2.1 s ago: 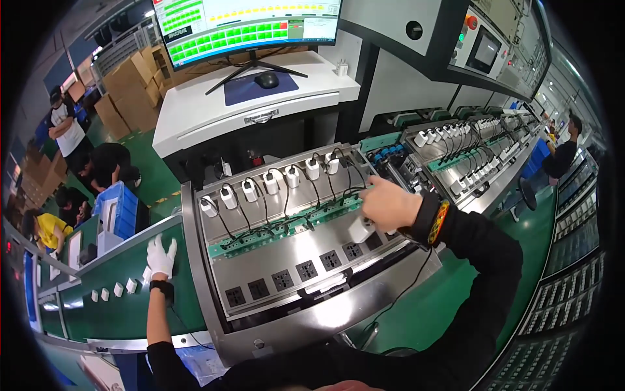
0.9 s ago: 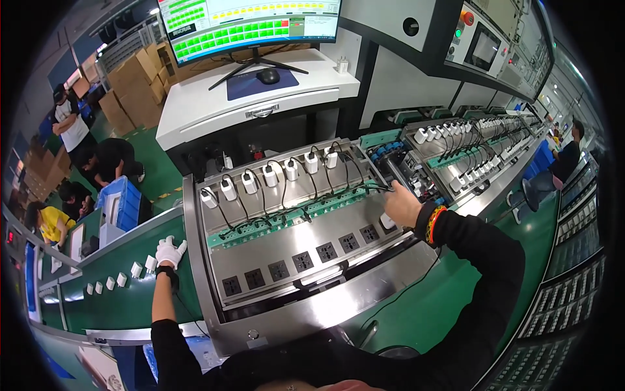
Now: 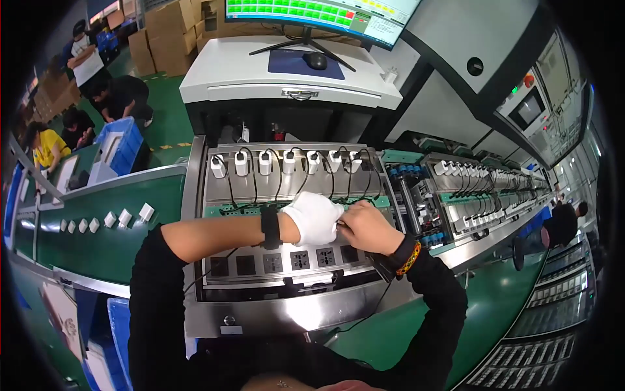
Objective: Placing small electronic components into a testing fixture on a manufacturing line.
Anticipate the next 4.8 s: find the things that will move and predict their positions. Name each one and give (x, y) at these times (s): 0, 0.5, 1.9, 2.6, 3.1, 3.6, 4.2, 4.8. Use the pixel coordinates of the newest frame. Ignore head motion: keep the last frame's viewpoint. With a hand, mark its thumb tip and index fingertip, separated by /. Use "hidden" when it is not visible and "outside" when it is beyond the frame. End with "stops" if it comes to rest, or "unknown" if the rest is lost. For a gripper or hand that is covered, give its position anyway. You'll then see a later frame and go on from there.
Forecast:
white USB charger: (241, 164) (241, 164) (241, 164) (241, 166) (208, 245) (142, 241) (92, 234) (92, 234)
white USB charger: (265, 163) (265, 163) (265, 163) (265, 163) (265, 163) (265, 163) (252, 166) hidden
left hand: (336, 233)/(330, 224) (231, 180)/(227, 178) (177, 273)/(168, 272) (177, 211)/(166, 197) (211, 249)/(213, 245) (170, 216)/(160, 215) (202, 195)/(187, 176) (169, 252)/(165, 250)
right hand: (343, 233)/(346, 228) (379, 250)/(377, 241) (249, 261)/(248, 258) (250, 160)/(251, 155) (242, 253)/(239, 246) (283, 141)/(284, 136) (259, 160)/(261, 156) (293, 199)/(301, 198)

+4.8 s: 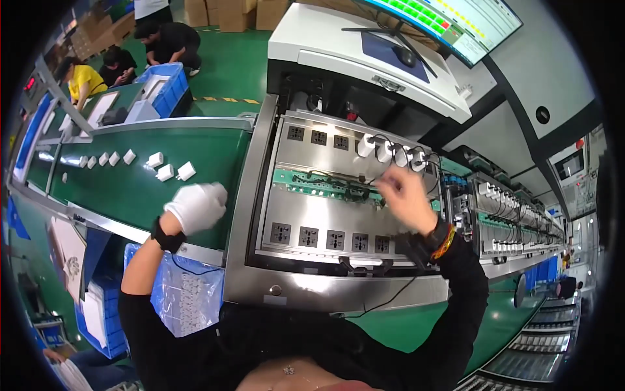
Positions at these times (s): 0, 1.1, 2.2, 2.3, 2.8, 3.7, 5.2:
white USB charger: (385, 152) (385, 152) (378, 159) (375, 174) (379, 202) hidden (191, 160)
white USB charger: (401, 156) (401, 156) (401, 156) (401, 156) (401, 156) (401, 156) (369, 169)
left hand: (222, 206)/(217, 202) (323, 226)/(322, 217) (359, 165)/(373, 134) (364, 171)/(379, 144) (371, 204)/(373, 193) (252, 180)/(248, 175) (356, 181)/(361, 148)
right hand: (378, 182)/(385, 183) (345, 234)/(345, 225) (403, 167)/(398, 170) (404, 172)/(399, 174) (387, 200)/(388, 196) (416, 201)/(417, 195) (391, 187)/(388, 174)

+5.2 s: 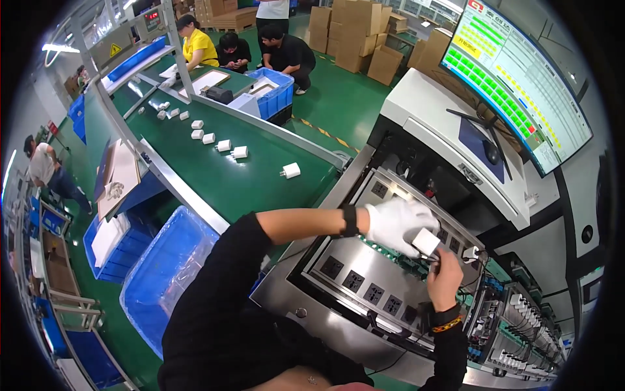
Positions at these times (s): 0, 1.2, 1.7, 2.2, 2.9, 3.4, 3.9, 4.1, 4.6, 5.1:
white USB charger: (426, 242) hidden hidden hidden (300, 176) stops
white USB charger: (471, 254) (461, 254) hidden hidden (284, 167) (267, 168) (252, 170) stops
left hand: (411, 248)/(426, 222) (324, 177)/(328, 157) (417, 218)/(440, 198) (430, 257)/(447, 247) (301, 184)/(303, 180) (322, 205)/(327, 192) (272, 314)/(289, 314) (275, 319)/(290, 319) (316, 313)/(327, 304) (310, 310)/(317, 299)
right hand: (437, 264)/(439, 252) (470, 250)/(471, 250) (478, 246)/(482, 238) (432, 272)/(438, 257) (461, 285)/(474, 282) (455, 327)/(466, 323) (419, 327)/(429, 323) (413, 298)/(421, 293) (396, 271)/(411, 261) (449, 247)/(453, 244)

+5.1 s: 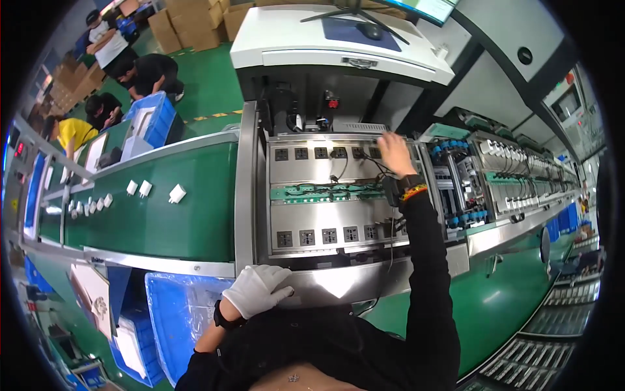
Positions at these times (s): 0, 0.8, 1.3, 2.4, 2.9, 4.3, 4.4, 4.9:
metal socket test tray with cables: (342, 193) (342, 193) (342, 193) (342, 193) (342, 193) (322, 229) stops
left hand: (288, 289)/(286, 275) (329, 195)/(323, 205) (319, 197)/(312, 203) (320, 203)/(313, 206) (314, 210)/(312, 209) (291, 204)/(283, 208) stops
right hand: (379, 141)/(383, 135) (328, 193)/(321, 194) (301, 227)/(300, 215) (307, 229)/(295, 213) (305, 231)/(296, 217) (354, 230)/(350, 221) stops

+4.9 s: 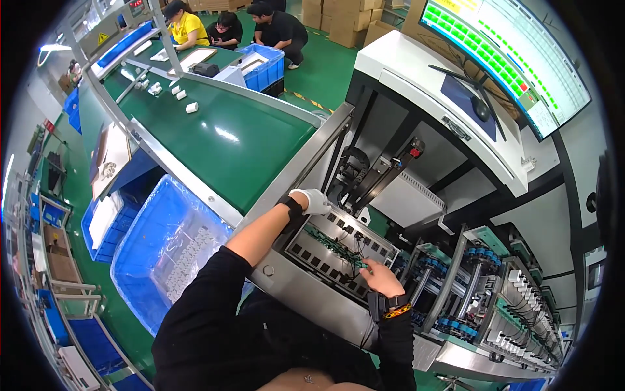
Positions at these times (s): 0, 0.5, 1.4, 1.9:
metal socket test tray with cables: (338, 249) (338, 246) (337, 244) (354, 243)

